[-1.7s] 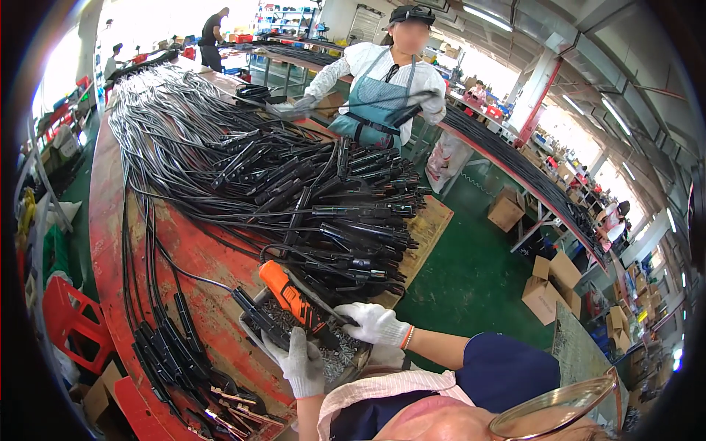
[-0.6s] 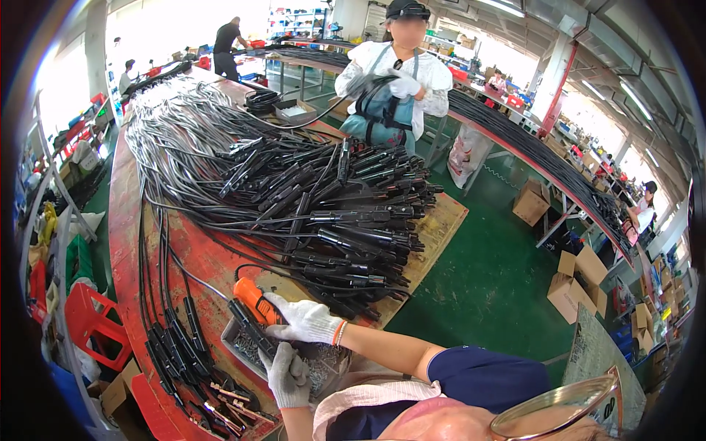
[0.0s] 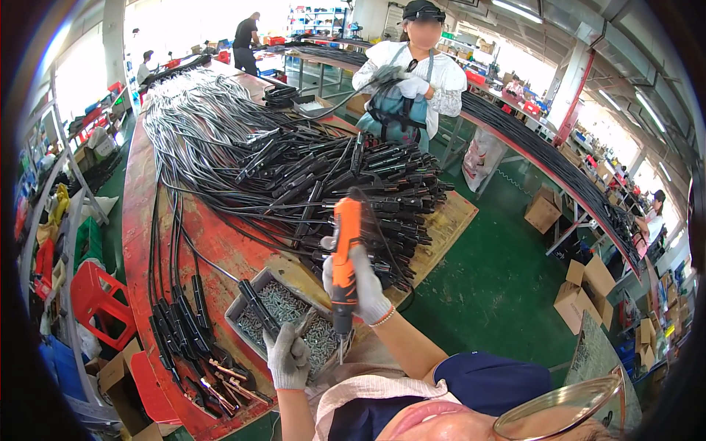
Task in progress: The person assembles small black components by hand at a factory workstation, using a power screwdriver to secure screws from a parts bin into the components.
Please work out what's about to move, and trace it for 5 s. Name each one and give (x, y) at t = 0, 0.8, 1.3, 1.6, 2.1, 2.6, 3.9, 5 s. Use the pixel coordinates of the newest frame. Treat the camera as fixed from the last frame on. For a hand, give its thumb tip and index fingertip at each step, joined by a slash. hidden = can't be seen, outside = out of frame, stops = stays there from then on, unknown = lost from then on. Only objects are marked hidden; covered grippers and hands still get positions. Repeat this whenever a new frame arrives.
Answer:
orange and black power screwdriver: (345, 259) (418, 253) (391, 271) (382, 283) (383, 282) (391, 278) (390, 277) (366, 271)
black electrode holder with cable: (260, 309) (253, 319) (249, 314) (255, 325) (258, 320) (259, 317) (263, 320) (267, 318)
left hand: (290, 329)/(282, 329) (283, 341)/(282, 344) (270, 336)/(274, 331) (277, 342)/(267, 323) (283, 335)/(275, 324) (284, 328)/(288, 328) (282, 328)/(290, 331) (252, 334)/(290, 326)
right hand: (349, 255)/(328, 247) (408, 256)/(422, 219) (368, 262)/(380, 225) (354, 282)/(363, 248) (352, 284)/(362, 247) (377, 258)/(388, 235) (365, 271)/(367, 251) (345, 251)/(347, 240)

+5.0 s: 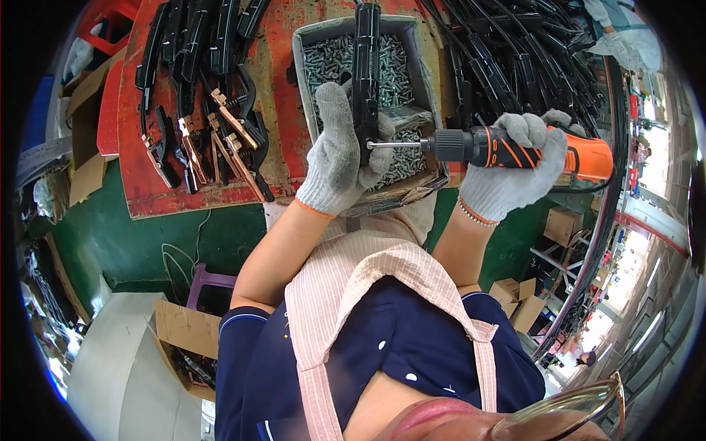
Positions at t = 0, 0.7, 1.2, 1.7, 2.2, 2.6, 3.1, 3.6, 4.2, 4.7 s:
orange and black power screwdriver: (524, 151) (553, 194) (552, 174) (549, 165) (539, 109) (516, 93) (549, 129) (535, 118) (516, 120) (536, 135)
black electrode holder with cable: (366, 79) (370, 80) (369, 80) (367, 78) (339, 57) (337, 55) (365, 74) stops
left hand: (327, 85)/(381, 111) (333, 84)/(382, 114) (342, 88)/(372, 93) (319, 85)/(358, 85) (338, 115)/(363, 123) (350, 121)/(360, 140) (399, 125)/(377, 108) (395, 123)/(368, 99) (398, 133)/(353, 95) (399, 131)/(353, 93)
right hand: (560, 134)/(566, 125) (580, 188)/(642, 179) (551, 145)/(616, 124) (552, 155)/(581, 107) (537, 93)/(562, 85) (511, 69)/(542, 60) (594, 119)/(591, 109) (555, 99)/(566, 100) (549, 99)/(548, 93) (560, 120)/(585, 109)

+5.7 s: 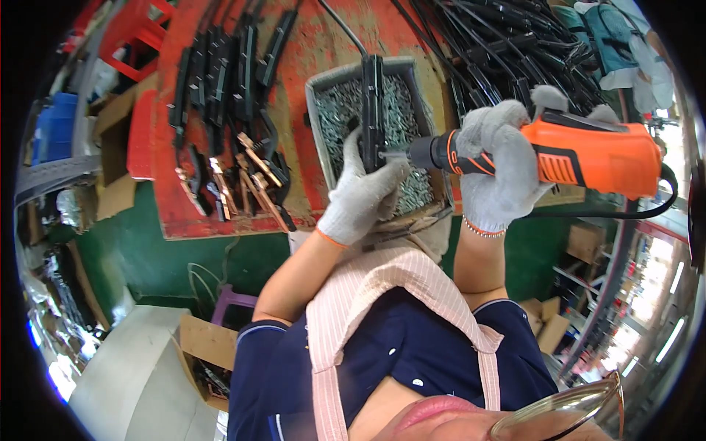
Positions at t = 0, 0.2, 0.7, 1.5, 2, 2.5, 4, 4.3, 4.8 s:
orange and black power screwdriver: (541, 154) (567, 211) (584, 265) (400, 127) (414, 129) (412, 129) (417, 126) (422, 113) (422, 113)
black electrode holder with cable: (373, 112) (367, 117) (465, 113) hidden hidden hidden hidden hidden hidden
black electrode holder with cable: (276, 51) (276, 51) (276, 51) (276, 51) (276, 51) (276, 51) (320, 49) (307, 53) (293, 64)
left hand: (403, 167)/(367, 134) (401, 166)/(367, 133) (497, 167)/(441, 122) (305, 125)/(294, 130) (251, 162)/(218, 169) (299, 185)/(285, 176) (291, 167)/(278, 157) (281, 135)/(265, 132) (269, 120)/(252, 88)
right hand: (551, 149)/(541, 96) (563, 191)/(586, 177) (603, 262)/(611, 253) (389, 108)/(420, 65) (404, 106)/(425, 74) (399, 108)/(420, 78) (406, 111)/(424, 82) (380, 55)/(401, 18) (296, 36)/(288, 41)

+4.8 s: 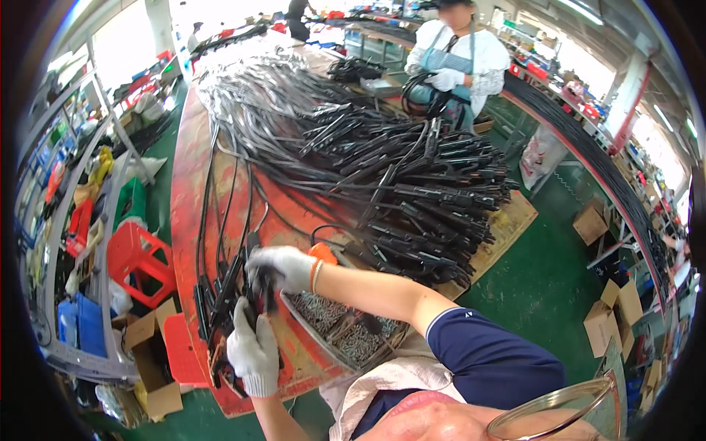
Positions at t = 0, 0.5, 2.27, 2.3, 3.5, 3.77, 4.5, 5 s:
orange and black power screwdriver: (331, 267) (331, 267) (331, 267) (331, 267) (560, 248) (485, 290) (457, 286) (455, 285)
black electrode holder with cable: (263, 281) (267, 278) (297, 268) (299, 270) (309, 295) (315, 292) (329, 297) (329, 298)
left hand: (261, 320)/(243, 304) (263, 314)/(245, 295) (308, 278)/(282, 266) (315, 282)/(290, 271) (310, 317)/(331, 301) (336, 316)/(334, 301) (352, 315)/(346, 306) (355, 316)/(336, 302)
right hand: (255, 262)/(252, 267) (247, 238)/(249, 248) (271, 223)/(279, 221) (265, 229)/(281, 221) (578, 252)/(574, 221) (474, 287)/(488, 243) (436, 284)/(439, 249) (436, 281)/(439, 253)

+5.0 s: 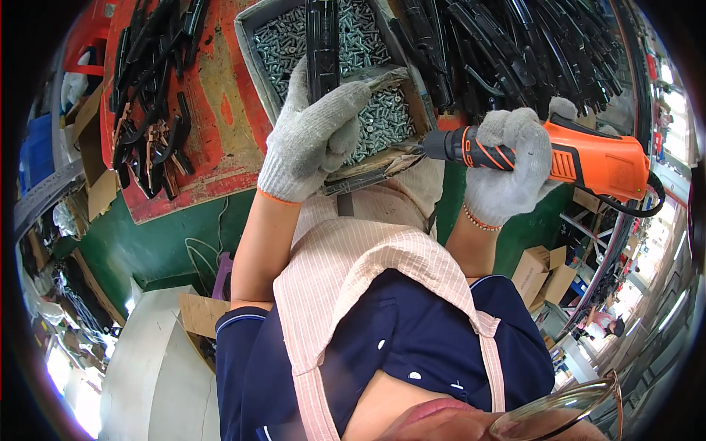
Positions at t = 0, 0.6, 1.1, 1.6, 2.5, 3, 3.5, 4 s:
orange and black power screwdriver: (541, 154) (566, 158) (546, 147) (544, 161) (541, 123) (522, 58) (532, 66) (540, 84)
black electrode holder with cable: (322, 53) (307, 42) (316, 52) (316, 48) (319, 51) (297, 46) (302, 46) (324, 49)
left hand: (361, 95)/(332, 61) (319, 74)/(320, 68) (259, 78)/(319, 58) (265, 74)/(326, 58) (278, 73)/(333, 67) (292, 104)/(321, 71) (327, 109)/(331, 87) (371, 113)/(334, 79)
right hand: (539, 134)/(557, 98) (612, 155)/(634, 131) (578, 134)/(615, 73) (568, 155)/(612, 91) (545, 109)/(573, 36) (530, 37)/(545, 6) (533, 35)/(546, 20) (592, 67)/(591, 50)

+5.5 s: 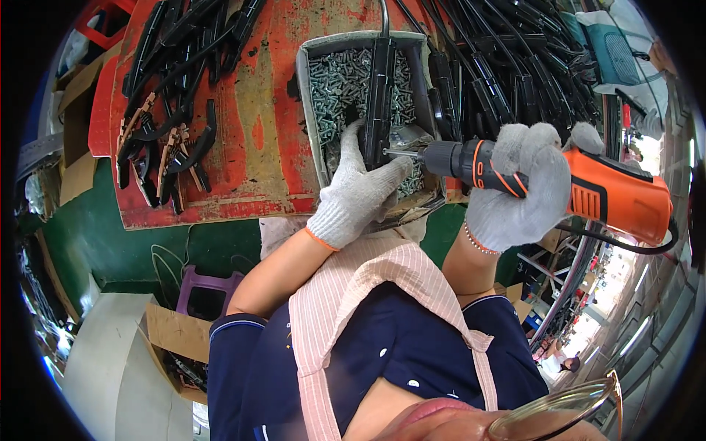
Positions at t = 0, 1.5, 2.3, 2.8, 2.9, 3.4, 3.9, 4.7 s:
orange and black power screwdriver: (552, 182) (459, 112) (494, 84) stops
black electrode holder with cable: (246, 24) (246, 24) (336, 8) (273, 38) (296, 39) (333, 30) (393, 46) (396, 40)
left hand: (408, 167)/(364, 129) (218, 105)/(206, 81) (324, 102)/(307, 89) (252, 55)/(252, 21) (267, 49)/(259, 13) (311, 18)/outside (387, 35)/(388, 6) (380, 44)/(394, 24)
right hand: (553, 156)/(582, 127) (446, 108)/(489, 68) outside outside outside outside outside outside

